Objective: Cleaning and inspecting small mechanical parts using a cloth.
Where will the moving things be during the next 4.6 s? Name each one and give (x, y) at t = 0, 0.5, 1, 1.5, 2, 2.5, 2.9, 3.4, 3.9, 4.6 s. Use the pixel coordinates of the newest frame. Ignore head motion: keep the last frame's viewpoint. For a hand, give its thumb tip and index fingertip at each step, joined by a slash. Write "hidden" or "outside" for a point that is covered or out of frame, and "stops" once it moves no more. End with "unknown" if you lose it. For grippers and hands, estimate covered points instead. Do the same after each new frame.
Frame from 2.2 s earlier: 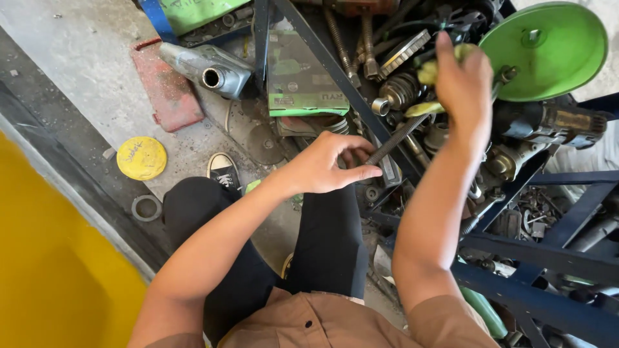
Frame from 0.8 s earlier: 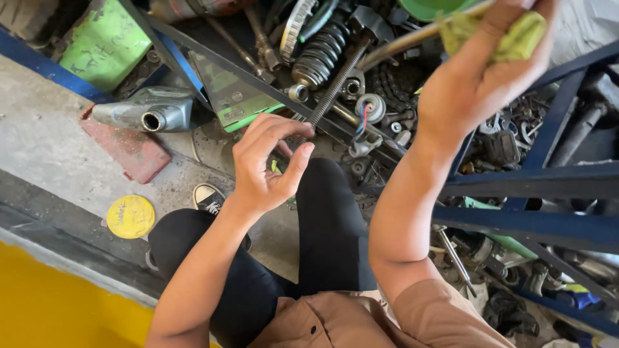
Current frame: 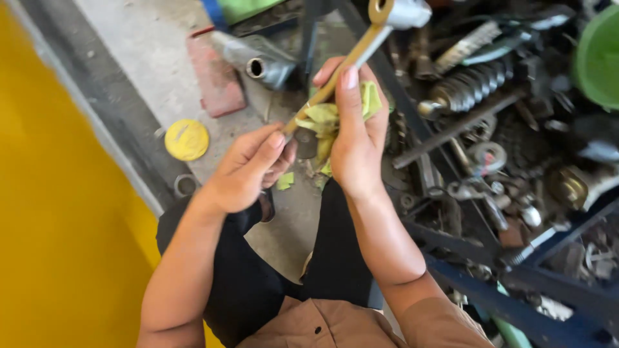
yellow-green cloth: (334, 114) (279, 123) (296, 128) (311, 132) (325, 136) (307, 145) (318, 124) (328, 122) (309, 125) (322, 112)
long chrome socket wrench bar: (334, 82) (287, 93) (250, 140) (223, 141) (264, 112) (285, 139) (290, 148) (304, 168) (272, 143) (291, 114)
left hand: (275, 138)/(288, 161) (243, 158)/(262, 185) (235, 118)/(258, 96) (174, 71)/(188, 72) (274, 118)/(266, 112) (288, 158)/(284, 152) (291, 165)/(277, 172) (306, 187)/(288, 189) (286, 162)/(269, 172) (291, 118)/(293, 136)
right hand: (354, 71)/(322, 85) (291, 60)/(279, 120) (233, 144)/(246, 160) (243, 202)/(269, 218) (307, 131)/(309, 122) (290, 140)/(288, 143) (325, 117)/(310, 113) (343, 81)/(336, 144) (296, 119)/(296, 125) (312, 110)/(307, 106)

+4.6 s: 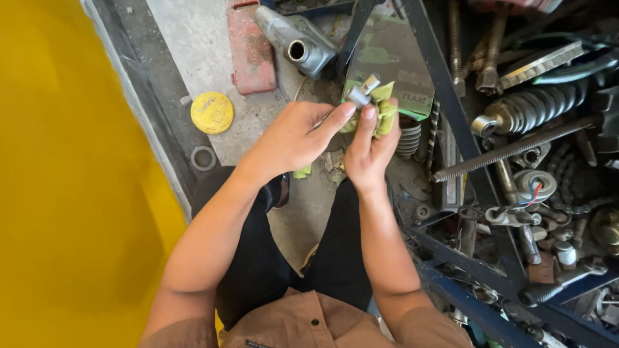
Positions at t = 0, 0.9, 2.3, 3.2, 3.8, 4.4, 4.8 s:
yellow-green cloth: (379, 110) (360, 113) (384, 66) (328, 101) (389, 27) (295, 130) (299, 143)
long chrome socket wrench bar: (346, 106) (337, 114) (286, 135) (350, 65) (365, 106) (318, 127) (321, 139)
left hand: (350, 111)/(342, 129) (347, 118)/(331, 135) (308, 116)/(360, 95) (310, 100)/(326, 133) (323, 132)/(321, 174) (283, 163)/(286, 195) (292, 168)/(291, 197)
right hand: (370, 106)/(364, 101) (388, 87)/(360, 111) (381, 73)/(383, 53) (333, 120)/(325, 94) (396, 55)/(402, 25) (304, 137)/(296, 130) (318, 142)/(303, 132)

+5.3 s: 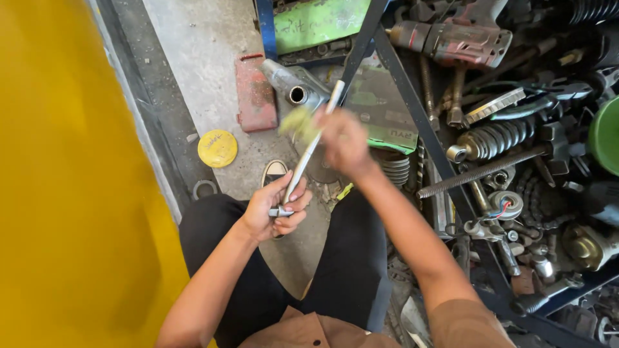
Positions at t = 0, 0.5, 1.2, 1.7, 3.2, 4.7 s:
yellow-green cloth: (300, 124) (336, 83) (296, 136) (358, 65) (327, 117) (281, 176)
long chrome socket wrench bar: (311, 147) (308, 146) (313, 135) (319, 143) (311, 127) (310, 116)
left hand: (288, 172)/(290, 198) (288, 170)/(291, 197) (271, 161)/(290, 192) (261, 164)/(286, 198) (287, 178)/(295, 199) (267, 161)/(290, 168)
right hand: (324, 131)/(320, 124) (353, 106)/(351, 94) (314, 142)/(301, 117) (384, 75)/(356, 66) (346, 128)/(337, 115) (286, 200)/(271, 180)

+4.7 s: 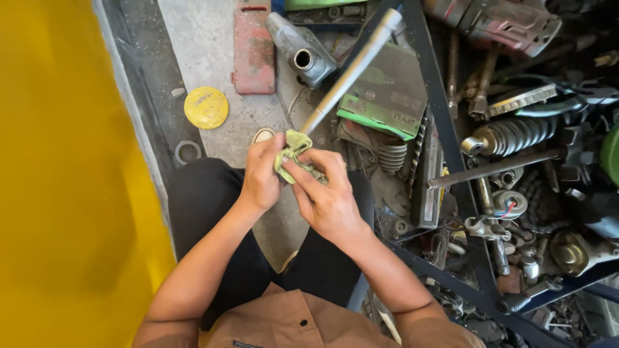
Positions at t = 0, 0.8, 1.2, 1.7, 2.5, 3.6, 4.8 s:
yellow-green cloth: (295, 158) (286, 135) (341, 59) (396, 181) (545, 253) (579, 272) (536, 269)
long chrome socket wrench bar: (334, 95) (312, 89) (319, 106) (404, 162) (528, 216) (525, 209) (526, 185)
long threaded rod puller: (495, 168) (495, 168) (495, 168) (495, 168) (495, 168) (495, 168) (511, 158)
left hand: (279, 138)/(302, 148) (272, 130)/(286, 152) (293, 142)/(294, 170) (352, 197)/(347, 197) (520, 255)/(531, 233) (519, 275)/(520, 269) (483, 184)/(467, 168)
right hand: (296, 184)/(285, 162) (300, 163)/(285, 154) (342, 77)/(336, 66) (393, 191)/(393, 185) (555, 257)/(558, 249) (603, 293)/(595, 275) (564, 283)/(560, 270)

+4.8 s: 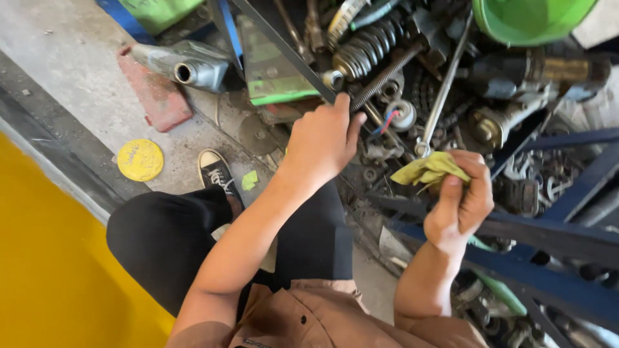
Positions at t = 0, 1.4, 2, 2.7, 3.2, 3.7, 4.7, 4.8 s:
yellow-green cloth: (430, 171) (490, 267) (446, 218) (187, 184) (152, 163) (210, 154) (407, 193) (411, 196)
black-handled ratchet wrench: hidden (461, 188) (425, 172) (205, 183) (179, 174) (230, 158) (376, 196) (381, 197)
long threaded rod puller: (382, 79) (348, 80) stops
left hand: (361, 118)/(342, 111) (453, 222)/(440, 183) (375, 200)/(382, 184) (185, 215)/(213, 225) (166, 196)/(185, 210) (198, 168)/(217, 189) (368, 204)/(364, 216) (371, 204)/(370, 216)
right hand: (454, 172)/(451, 161) (526, 279)/(524, 258) (470, 235)/(466, 210) (190, 201)/(172, 183) (175, 165)/(146, 146) (212, 173)/(206, 146) (426, 202)/(401, 190) (428, 206)/(407, 194)

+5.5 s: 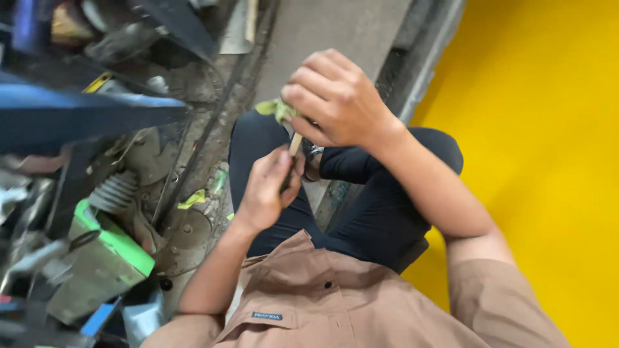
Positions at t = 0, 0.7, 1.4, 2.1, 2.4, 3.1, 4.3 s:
yellow-green cloth: (277, 108) (306, 8) (285, 30) (267, 29) outside outside outside
black-handled ratchet wrench: (294, 147) (299, 103) (295, 82) (273, 32) (283, 2) outside hidden
left hand: (282, 152)/(299, 172) (284, 127)/(302, 147) (283, 99)/(301, 130) (266, 53)/(296, 73) (280, 32)/(297, 64) outside outside
right hand: (291, 115)/(295, 97) outside outside/(282, 35) outside/(255, 30) outside outside outside

